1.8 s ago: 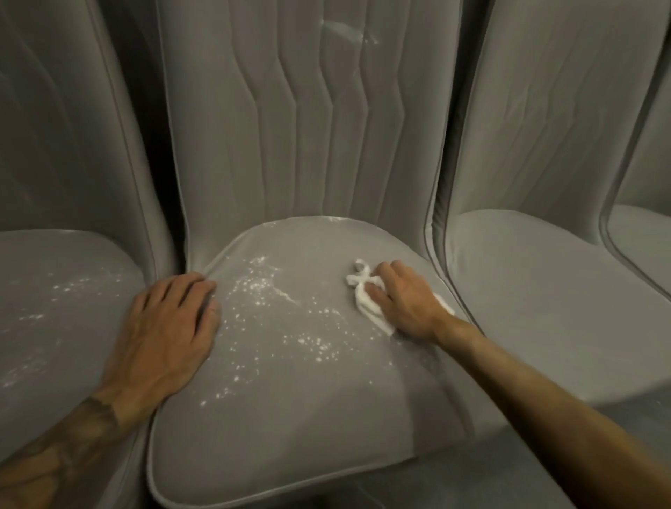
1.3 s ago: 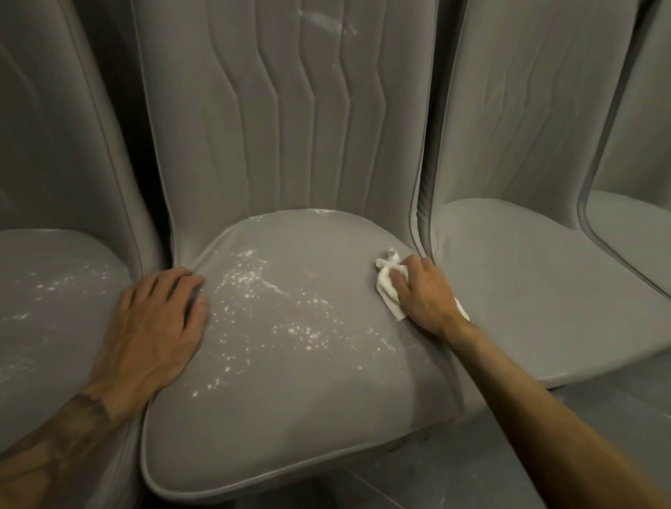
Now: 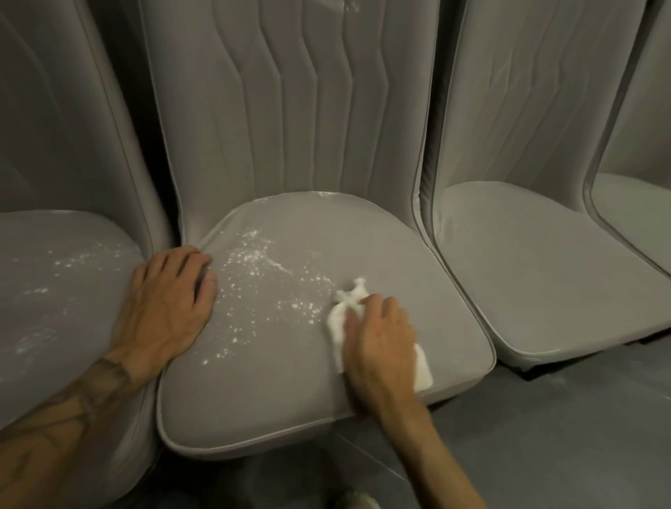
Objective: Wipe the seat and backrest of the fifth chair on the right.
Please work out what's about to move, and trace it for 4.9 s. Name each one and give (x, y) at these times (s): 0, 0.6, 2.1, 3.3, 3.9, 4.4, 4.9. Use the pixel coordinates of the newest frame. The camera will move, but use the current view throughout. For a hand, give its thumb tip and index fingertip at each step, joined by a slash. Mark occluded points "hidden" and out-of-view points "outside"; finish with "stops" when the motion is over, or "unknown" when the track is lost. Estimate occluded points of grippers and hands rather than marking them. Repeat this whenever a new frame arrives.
white cloth: (367, 336) (356, 320) (307, 254) (242, 239) (201, 296) (250, 269) (283, 271)
left hand: (206, 276)/(205, 262) (206, 275)/(204, 263) (204, 275)/(205, 263) (164, 295)/(168, 289) (134, 318)/(148, 303) (131, 321)/(145, 306) (144, 320)/(149, 307)
right hand: (356, 311)/(364, 315) (341, 304)/(347, 298) (291, 242)/(301, 241) (220, 225)/(231, 220) (174, 290)/(186, 285) (226, 259)/(240, 253) (267, 255)/(282, 254)

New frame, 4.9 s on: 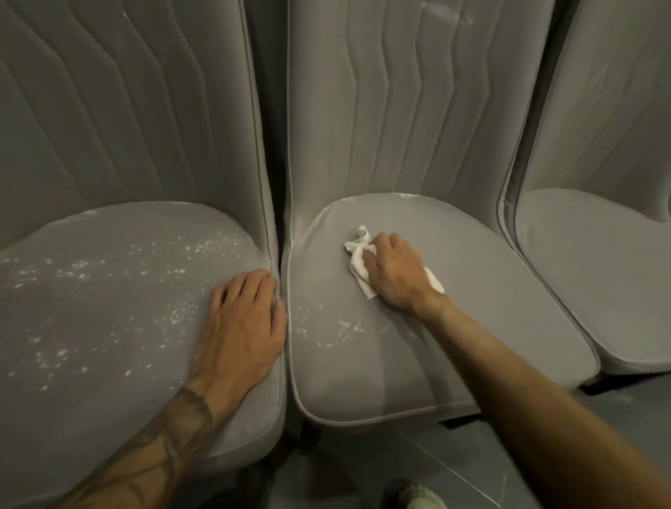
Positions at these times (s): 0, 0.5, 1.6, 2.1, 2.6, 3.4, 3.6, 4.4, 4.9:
white cloth: (384, 265) (398, 290) (417, 338) (365, 287) (319, 252) (334, 395) (372, 338) (386, 388) (401, 381)
left hand: (277, 302)/(271, 291) (278, 301)/(272, 293) (272, 301)/(270, 292) (271, 300)/(273, 292) (267, 305)/(271, 290) (261, 313)/(270, 292) (262, 309)/(270, 294) (270, 302)/(269, 293) (273, 303)/(269, 292)
right hand: (371, 250)/(381, 250) (384, 275)/(392, 274) (404, 315)/(411, 320) (357, 270)/(364, 269) (303, 241)/(314, 238) (304, 400)/(316, 390) (350, 321)/(360, 320) (369, 371)/(379, 370) (384, 360)/(395, 360)

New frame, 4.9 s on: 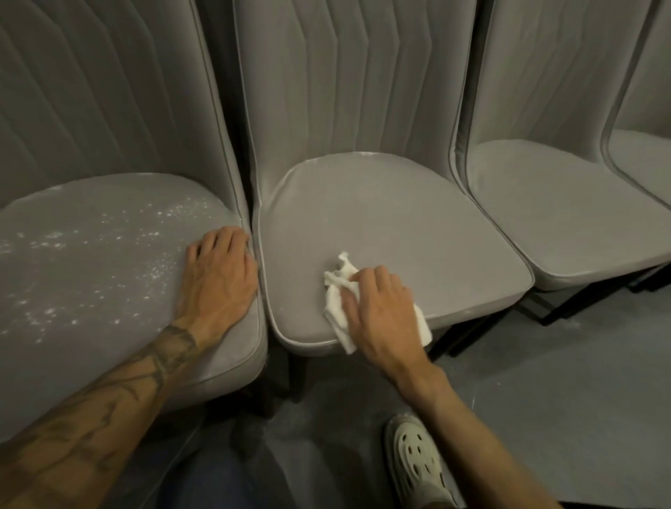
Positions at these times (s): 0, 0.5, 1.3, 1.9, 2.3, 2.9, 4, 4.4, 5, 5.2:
white cloth: (366, 306) (327, 318) (316, 281) (342, 206) (400, 168) (372, 164) (323, 170) (315, 176) (315, 172) (307, 184)
left hand: (246, 253)/(242, 246) (258, 255)/(245, 249) (255, 253)/(246, 248) (272, 228)/(262, 217) (274, 215)/(264, 204) stops
right hand: (349, 289)/(360, 290) (306, 303)/(317, 304) (295, 265)/(304, 263) (326, 196)/(334, 195) (397, 152)/(402, 155) (366, 152)/(368, 148) (310, 159)/(314, 159) (299, 167)/(304, 168) (299, 161)/(299, 160) (293, 174)/(295, 174)

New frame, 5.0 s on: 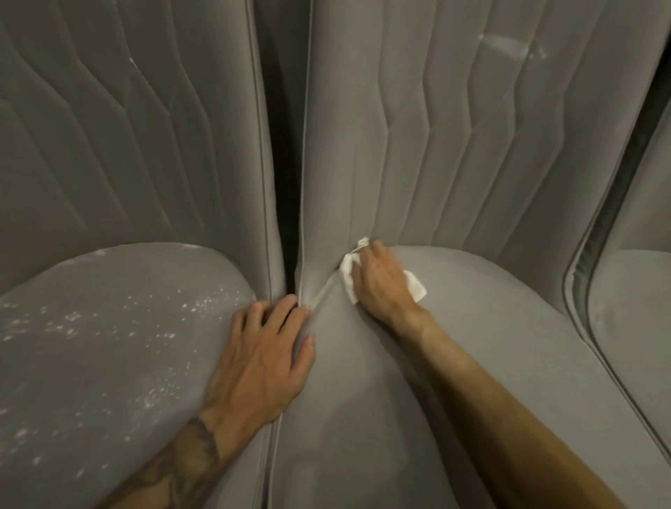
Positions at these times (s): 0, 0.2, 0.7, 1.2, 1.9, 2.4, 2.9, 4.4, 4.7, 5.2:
white cloth: (373, 274) (360, 289) (356, 288) (311, 345) (305, 348) (313, 344) (305, 396) (347, 277) (416, 135) outside
left hand: (308, 337)/(302, 314) (307, 339)/(301, 314) (297, 337)/(292, 319) (266, 349)/(264, 322) (262, 353)/(262, 321) (266, 345)/(261, 320) (269, 349)/(262, 321) (299, 280)/(295, 254) (344, 154)/(336, 101) (356, 90)/(347, 22)
right hand: (355, 260)/(357, 254) (345, 278)/(349, 274) (338, 271)/(344, 263) (289, 333)/(296, 323) (276, 336)/(281, 327) (291, 331)/(298, 323) (270, 383)/(284, 381) (334, 259)/(337, 261) (400, 124)/(406, 115) outside

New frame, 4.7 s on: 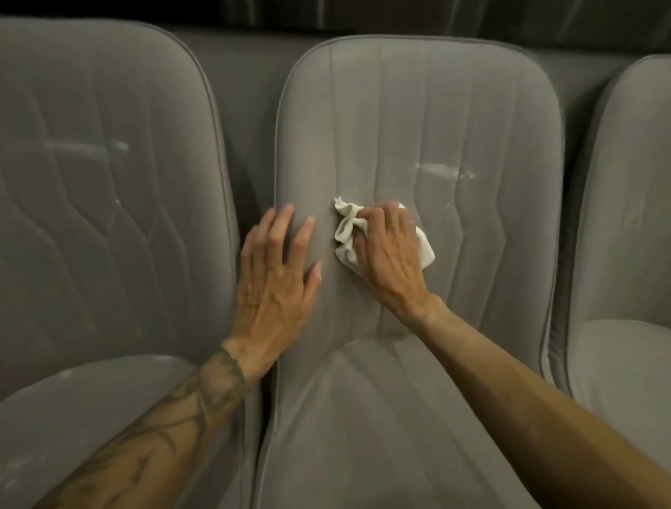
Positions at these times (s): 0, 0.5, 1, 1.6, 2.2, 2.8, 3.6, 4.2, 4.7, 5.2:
white cloth: (377, 238) (480, 112) (474, 131) (501, 149) (540, 133) (523, 265) (534, 276) (530, 322) (494, 213) (479, 115)
left hand: (313, 261)/(302, 219) (319, 208)/(307, 160) (322, 208)/(310, 161) (322, 206)/(309, 160) (331, 206)/(308, 162) stops
right hand: (362, 231)/(366, 222) (469, 100)/(482, 93) (465, 118)/(475, 116) (481, 140)/(492, 135) (530, 116)/(541, 116) (502, 261)/(513, 254) (521, 263)/(535, 262) (501, 320)/(507, 306) (467, 208)/(476, 199) (458, 103)/(468, 97)

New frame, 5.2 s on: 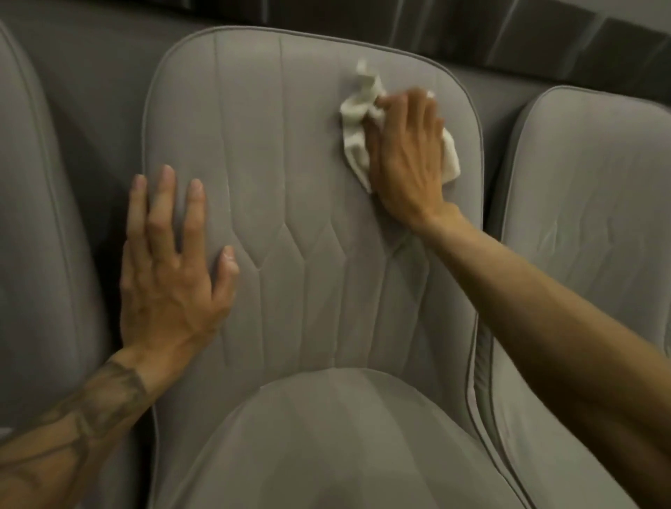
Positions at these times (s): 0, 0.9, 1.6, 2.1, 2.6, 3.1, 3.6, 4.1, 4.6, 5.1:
white cloth: (392, 136) (380, 185) (356, 309) (354, 322) (348, 201) (315, 124) (294, 196) (301, 292) (304, 350) (286, 322)
left hand: (220, 243)/(184, 182) (221, 242)/(183, 180) (220, 243)/(181, 181) (220, 244)/(183, 182) (215, 242)/(182, 181) (209, 243)/(183, 182) stops
right hand: (369, 122)/(381, 117) (360, 177)/(371, 171) (333, 309)/(338, 293) (334, 326)/(333, 313) (328, 190)/(343, 180) (299, 109)/(314, 108) (274, 190)/(287, 178) (275, 291)/(288, 273) (281, 357)/(281, 342) (260, 323)/(266, 307)

